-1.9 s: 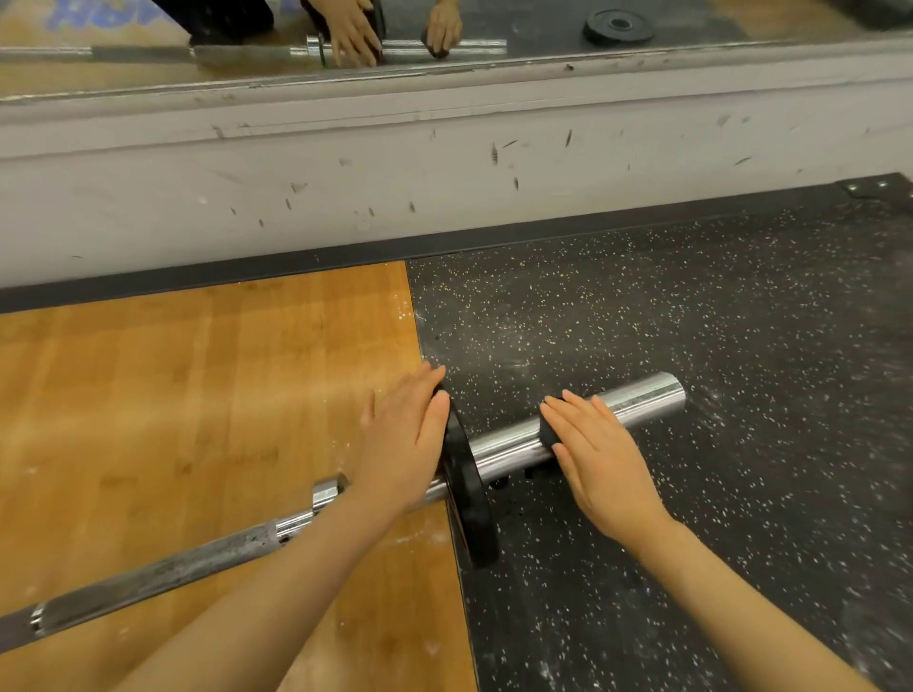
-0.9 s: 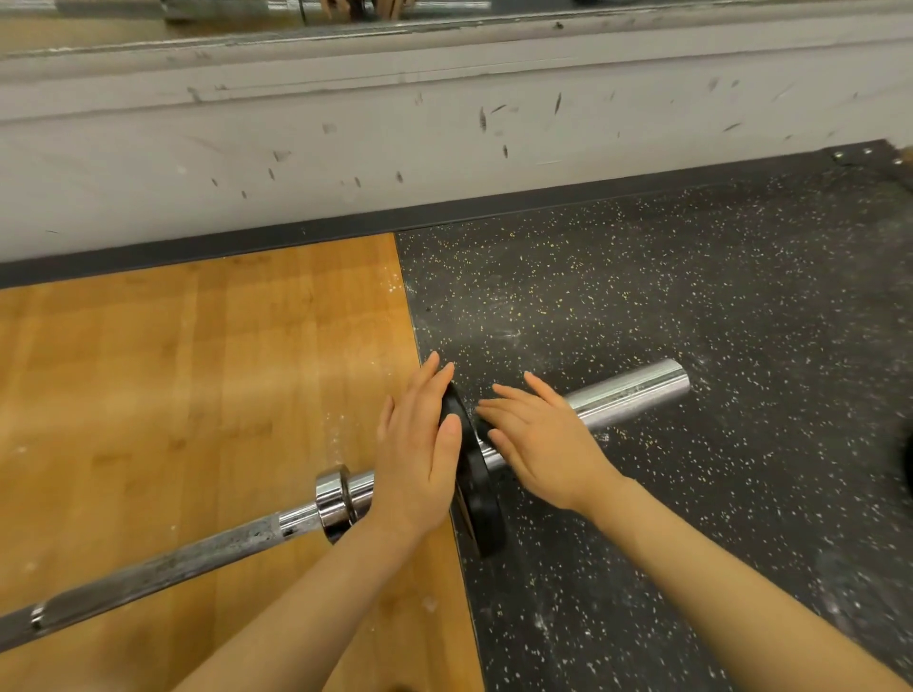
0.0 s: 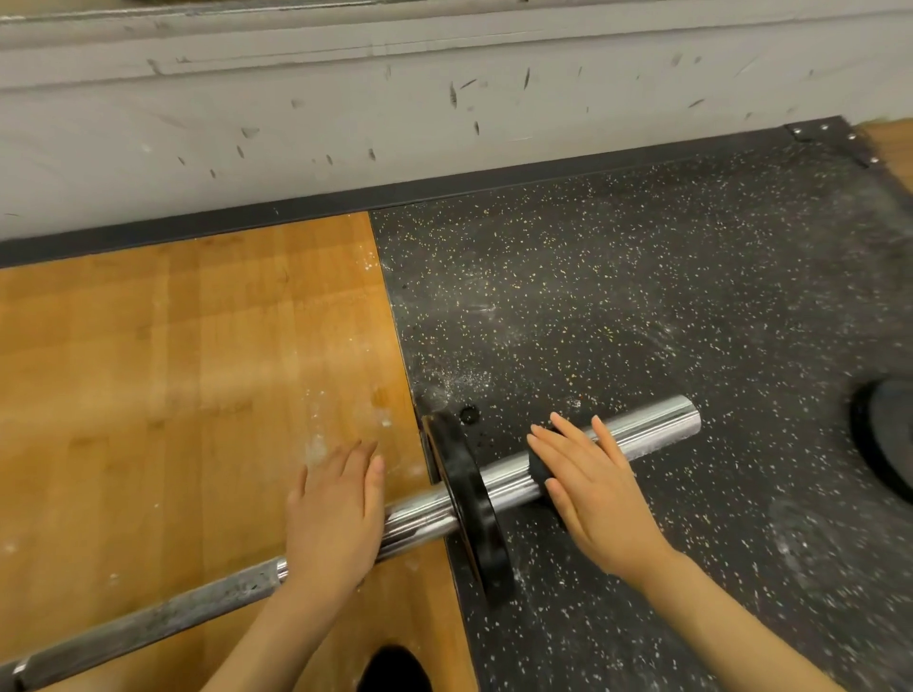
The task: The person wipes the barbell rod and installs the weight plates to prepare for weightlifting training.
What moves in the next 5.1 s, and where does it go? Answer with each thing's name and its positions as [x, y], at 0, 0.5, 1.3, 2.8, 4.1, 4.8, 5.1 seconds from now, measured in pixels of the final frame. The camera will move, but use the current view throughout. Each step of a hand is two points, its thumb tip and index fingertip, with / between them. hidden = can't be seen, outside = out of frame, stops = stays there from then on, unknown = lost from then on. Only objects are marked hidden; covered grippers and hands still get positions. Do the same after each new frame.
black and green cloth: [541, 471] [520, 486] [563, 483] [536, 418] [597, 383] [501, 330] [532, 340]
barbell with small black plate: [428, 514] [435, 533] [439, 547] [416, 476] [398, 432] [383, 378] [378, 370]
left hand: [372, 453]/[375, 434] [386, 491]/[374, 440] [402, 507]/[389, 463] [383, 451]/[364, 435] [359, 397]/[348, 375] [348, 357]/[337, 340] [343, 348]/[331, 338]
right hand: [548, 469]/[529, 437] [523, 493]/[514, 461] [562, 479]/[559, 454] [533, 412]/[527, 386] [595, 339]/[593, 327] [495, 332]/[499, 297] [534, 298]/[534, 278]

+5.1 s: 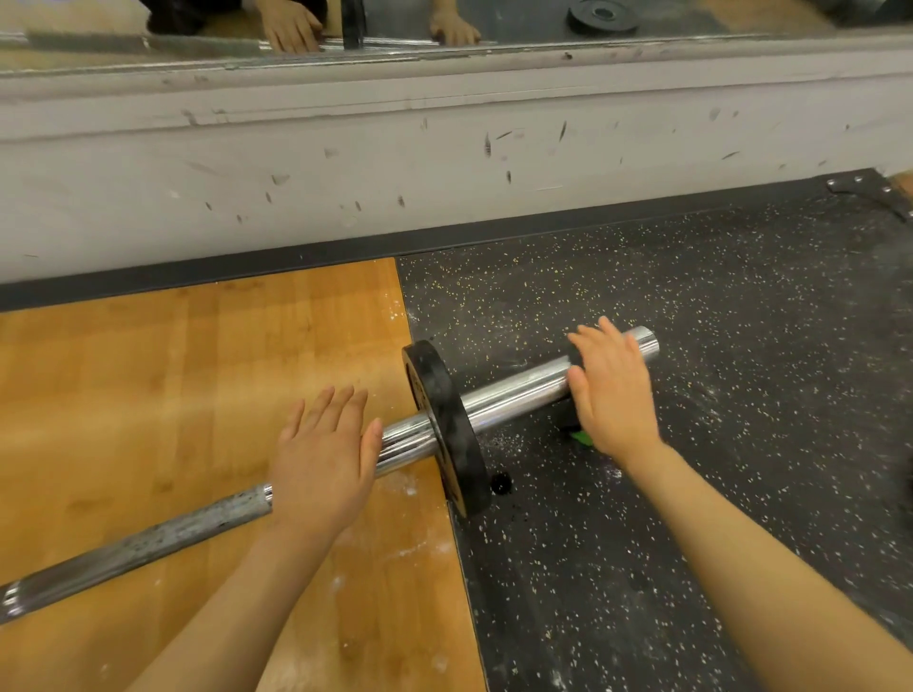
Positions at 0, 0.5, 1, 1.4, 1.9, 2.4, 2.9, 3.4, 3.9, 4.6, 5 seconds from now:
black and green cloth: [573, 407] [510, 385] [574, 395] [570, 379] [547, 340] [491, 337] [522, 324] [531, 306] [537, 315] [524, 320] [557, 296]
barbell with small black plate: [408, 439] [405, 429] [400, 428] [395, 411] [382, 373] [374, 356] [373, 354] [367, 343] [360, 354] [374, 369] [371, 362]
left hand: [373, 418]/[357, 400] [369, 401]/[354, 381] [366, 395]/[352, 376] [360, 380]/[339, 357] [352, 359]/[331, 331] [341, 335]/[326, 321] [336, 332]/[323, 318] [334, 317]/[324, 304] [325, 320]/[319, 297] [343, 337]/[330, 317] [336, 324]/[325, 306]
right hand: [577, 363]/[574, 339] [508, 387]/[505, 356] [583, 340]/[582, 326] [572, 322]/[570, 314] [545, 272]/[545, 297] [487, 273]/[490, 298] [523, 261]/[523, 271] [523, 235]/[536, 266] [514, 243]/[535, 276] [516, 318]/[526, 280] [544, 292]/[564, 261]

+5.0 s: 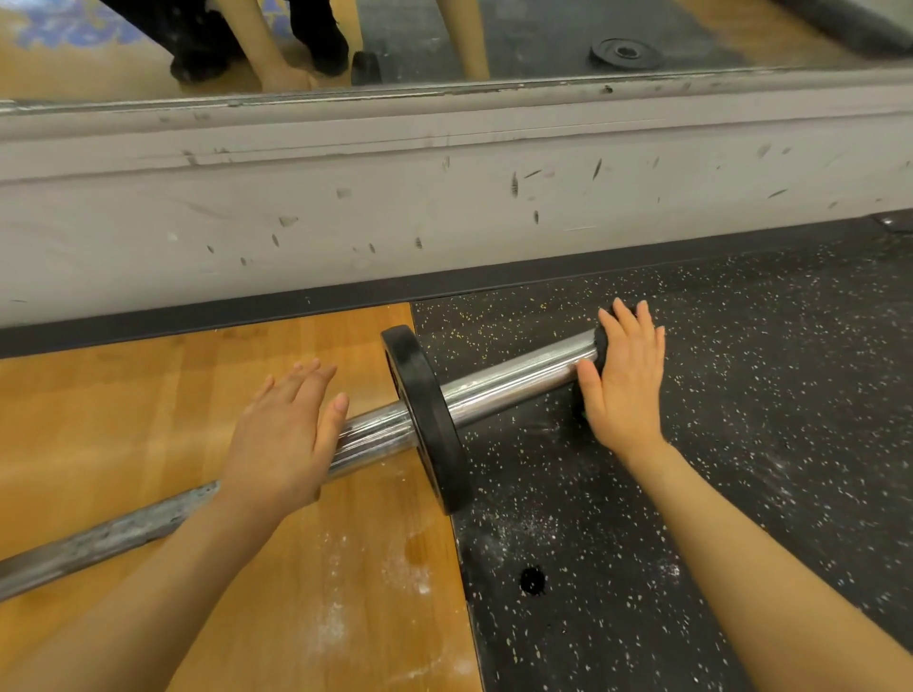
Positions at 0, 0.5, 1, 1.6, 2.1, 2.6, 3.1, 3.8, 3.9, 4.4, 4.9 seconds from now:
black and green cloth: [598, 354] [544, 397] [524, 374] [499, 378] [136, 453] hidden hidden hidden hidden hidden hidden
barbell with small black plate: [381, 432] [372, 416] [367, 407] [354, 425] [354, 425] [354, 425] [354, 425] [354, 425] [354, 425] [354, 425] hidden
left hand: [340, 393]/[330, 365] [327, 365]/[322, 341] [325, 351]/[319, 335] [221, 346]/[243, 302] outside unknown
right hand: [584, 351]/[605, 314] [557, 327]/[545, 308] [517, 307]/[516, 321] [464, 361]/[478, 321] [102, 445]/[108, 409] unknown

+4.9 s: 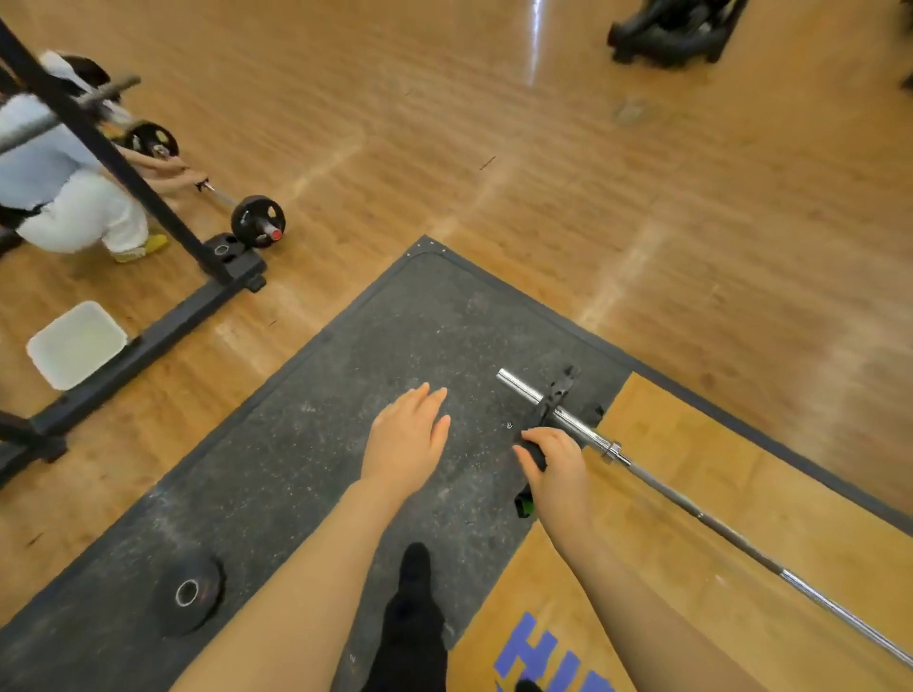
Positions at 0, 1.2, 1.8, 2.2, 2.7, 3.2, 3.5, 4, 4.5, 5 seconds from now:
black and green cloth: [531, 462] [576, 337] [552, 367] [553, 382] [550, 389] [554, 385] [560, 384] [520, 370] [525, 381] [518, 377]
left hand: [442, 412]/[437, 382] [531, 300]/[533, 291] [511, 351]/[515, 343] [527, 372]/[533, 362] [528, 373]/[535, 363] [557, 385]/[572, 367] [560, 389]/[571, 378] [516, 370]/[525, 361] [520, 388]/[528, 376] [512, 388]/[520, 374]
right hand: [516, 450]/[520, 441] [571, 328]/[576, 323] [549, 358]/[554, 355] [558, 367]/[562, 363] [559, 370]/[562, 361] [586, 384]/[588, 376] [581, 387]/[583, 378] [560, 374]/[567, 366] stops

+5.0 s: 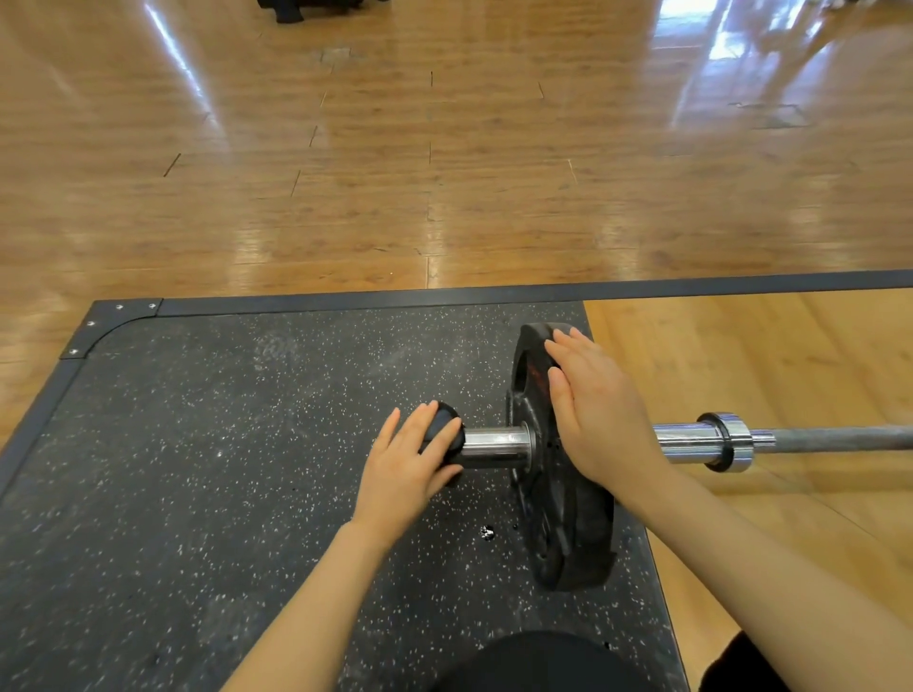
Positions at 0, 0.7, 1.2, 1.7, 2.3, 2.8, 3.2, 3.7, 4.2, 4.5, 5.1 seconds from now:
black and green cloth: [447, 432] [479, 437] [515, 424] [426, 437] [492, 421] [522, 416] [527, 407] [540, 415] [541, 400] [547, 390] [530, 376]
barbell with large black plate: [680, 442] [685, 442] [699, 437] [703, 436] [711, 437] [712, 440] [717, 438] stops
left hand: [450, 463]/[447, 422] [472, 468]/[482, 423] [512, 457]/[511, 409] [414, 465]/[419, 423] [491, 429]/[484, 391] [526, 435]/[522, 396] [519, 420]/[520, 382] [537, 430]/[522, 377] [539, 412]/[531, 374] [523, 366]/[524, 352] [532, 380]/[527, 356]

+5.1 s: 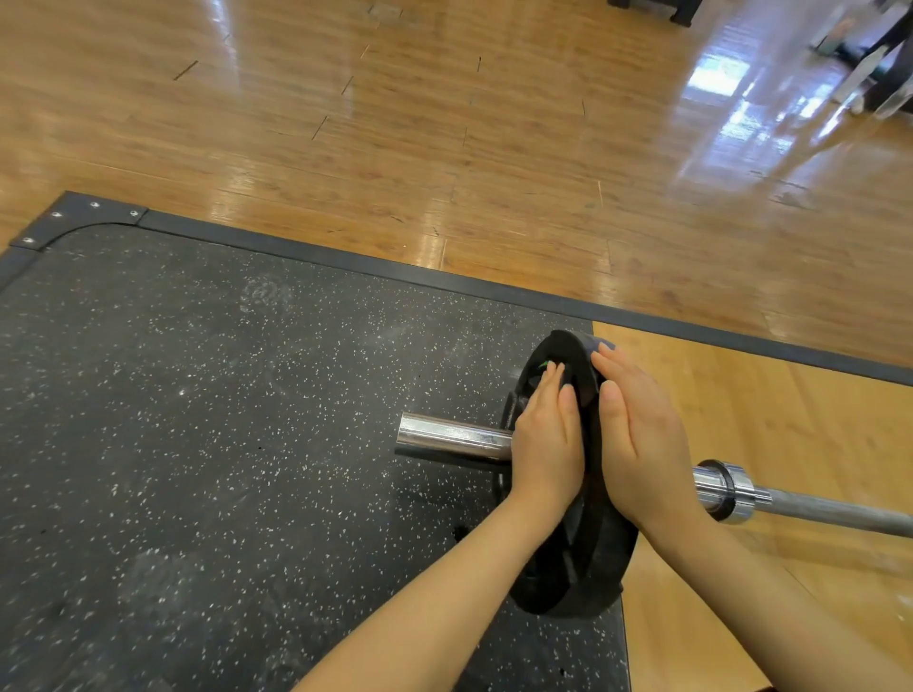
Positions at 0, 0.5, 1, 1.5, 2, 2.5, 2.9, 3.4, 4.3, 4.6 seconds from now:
black and green cloth: [559, 382] [540, 497] [474, 368] [479, 422] [445, 466] [416, 537] [432, 571] [545, 648] outside outside
barbell with large black plate: [706, 488] [709, 488] [715, 492] [731, 459] [734, 497] [796, 579] [758, 660] outside outside outside
left hand: [564, 387]/[558, 361] [542, 527]/[546, 486] [487, 411]/[480, 385] [467, 459]/[471, 424] [433, 498]/[429, 454] [400, 573]/[396, 518] [430, 586]/[419, 545] outside/[526, 611] outside/[452, 648] outside/[421, 689]
right hand: [607, 384]/[590, 350] [611, 369]/[588, 344] [594, 378]/[583, 349] [576, 362]/[578, 336] [583, 518]/[602, 445] [620, 582]/[621, 496] [580, 629]/[604, 537] outside/[632, 609] outside outside

